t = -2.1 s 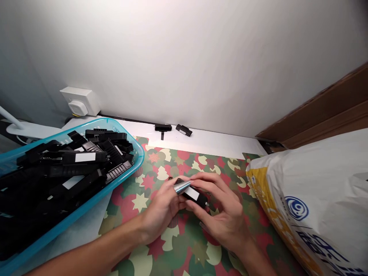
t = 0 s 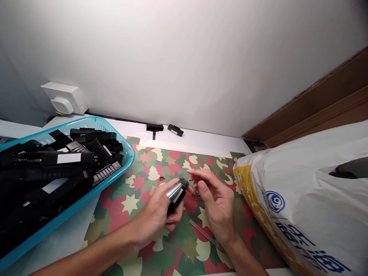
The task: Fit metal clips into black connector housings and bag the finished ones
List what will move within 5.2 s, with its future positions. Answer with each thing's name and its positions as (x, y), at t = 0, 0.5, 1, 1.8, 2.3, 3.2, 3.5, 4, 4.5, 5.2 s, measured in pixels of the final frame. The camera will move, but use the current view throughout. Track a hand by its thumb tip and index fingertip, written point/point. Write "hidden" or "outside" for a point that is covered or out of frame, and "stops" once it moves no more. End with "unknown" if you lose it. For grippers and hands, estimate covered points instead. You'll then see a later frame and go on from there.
black connector housing with white label: (178, 195) (177, 202) (181, 200) (184, 204) (184, 204) (180, 198) (186, 199) (180, 190) stops
left hand: (178, 183)/(186, 197) (175, 179)/(181, 220) (191, 191)/(189, 208) (191, 193)/(187, 213) (192, 195)/(200, 205) (185, 191)/(187, 201) (198, 197)/(199, 208) (186, 187)/(190, 185) (174, 200)/(191, 182) (174, 203)/(190, 186)
right hand: (198, 180)/(188, 173) (189, 194)/(184, 186) (192, 187)/(178, 179) (192, 193)/(186, 193) (191, 192)/(186, 190) (191, 188)/(185, 182) (195, 190)/(186, 186) (201, 178)/(198, 178) (187, 183)/(194, 194) (186, 186)/(189, 183)

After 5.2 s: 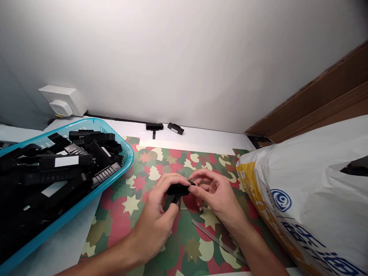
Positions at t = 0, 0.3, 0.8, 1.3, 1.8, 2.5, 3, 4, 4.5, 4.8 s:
black connector housing with white label: (178, 190) (180, 188) (177, 198) (177, 199) (177, 199) (176, 199) (177, 201) (173, 195) (185, 221) (186, 233)
left hand: (175, 204)/(190, 187) (181, 194)/(182, 178) (187, 199)/(185, 194) (193, 198)/(182, 194) (191, 199)/(184, 196) (188, 201)/(178, 201) (194, 205)/(179, 203) (182, 200)/(177, 197) (182, 231)/(188, 230) (179, 239)/(179, 238)
right hand: (186, 186)/(189, 182) (188, 189)/(187, 179) (185, 202)/(183, 188) (184, 202)/(183, 187) (184, 202)/(184, 187) (187, 205)/(182, 189) (191, 196)/(188, 196) (188, 185)/(182, 179) (183, 181)/(178, 178) (167, 185)/(156, 178)

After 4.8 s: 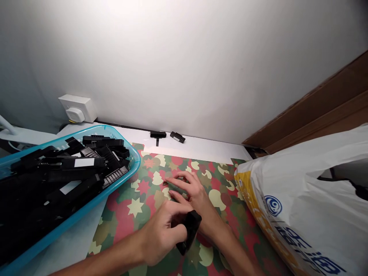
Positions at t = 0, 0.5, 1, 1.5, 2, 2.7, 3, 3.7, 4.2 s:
black connector housing with white label: (189, 232) (188, 218) (190, 224) (189, 227) (189, 227) (188, 224) (189, 212) (187, 206) (186, 208)
small metal clip: (165, 183) (165, 183) (179, 184) (195, 228) (195, 233) (195, 232) hidden hidden hidden
left hand: (183, 238)/(183, 236) (192, 223)/(194, 216) (193, 228)/(210, 228) (188, 226)/(206, 240) (187, 225)/(205, 241) (188, 222)/(204, 235) (190, 213)/(207, 214) (196, 208)/(198, 207) (197, 209)/(196, 213)
right hand: (171, 189)/(161, 182) (184, 181)/(181, 184) (183, 181)/(181, 185) (198, 232)/(200, 229) (199, 235)/(201, 235) (201, 235)/(203, 237) (202, 209)/(201, 199) (196, 210)/(197, 198) (193, 211)/(194, 200)

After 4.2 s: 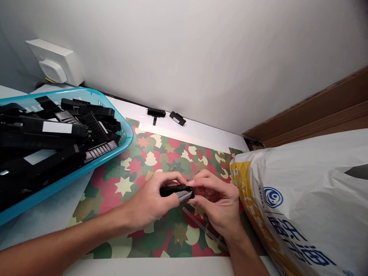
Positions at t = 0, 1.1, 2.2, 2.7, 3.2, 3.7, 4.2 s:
black connector housing with white label: (177, 192) (175, 195) (169, 183) hidden hidden hidden hidden
black connector housing with white label: (178, 118) (178, 118) (178, 118) (178, 118) (178, 118) (173, 115) (166, 164)
left hand: (190, 194)/(188, 198) (179, 216)/(178, 202) (170, 200)/(168, 191) (178, 174)/(163, 194) (170, 171)/(166, 187) unknown
right hand: (185, 196)/(188, 184) (193, 206)/(187, 188) (181, 180)/(181, 181) unknown

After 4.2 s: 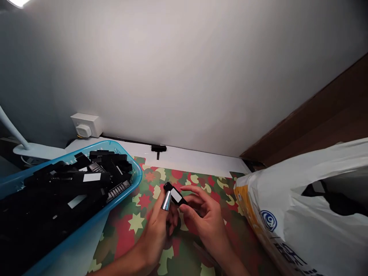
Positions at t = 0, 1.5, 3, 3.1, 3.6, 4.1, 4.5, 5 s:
black connector housing with white label: (175, 195) (202, 220) (188, 205) (188, 205) (193, 202) (196, 200) stops
left hand: (169, 196)/(173, 191) (197, 219)/(196, 232) (185, 220)/(177, 221) (186, 219)/(178, 220) (190, 216)/(183, 219) (190, 210)/(184, 219) (180, 210)/(185, 214) (183, 209)/(184, 215)
right hand: (177, 203)/(177, 189) (219, 188)/(207, 200) (196, 192)/(190, 195) (196, 192)/(190, 195) (202, 193)/(197, 193) (206, 192)/(202, 192) stops

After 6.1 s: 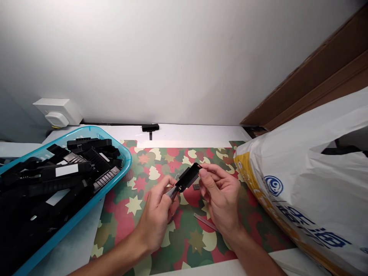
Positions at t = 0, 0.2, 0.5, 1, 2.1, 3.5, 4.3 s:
black connector housing with white label: (188, 177) (188, 177) (188, 177) (183, 178) (180, 179) (184, 182) (178, 166)
left hand: (173, 189)/(177, 197) (174, 189)/(176, 198) (173, 189)/(176, 197) (167, 180)/(167, 185) (164, 178)/(165, 188) (167, 182)/(167, 191) (184, 161)/(169, 152)
right hand: (199, 169)/(197, 170) (199, 168)/(196, 171) (199, 168)/(196, 170) (189, 174)/(188, 172) (186, 173)/(183, 173) (188, 180)/(186, 173) (188, 163)/(176, 151)

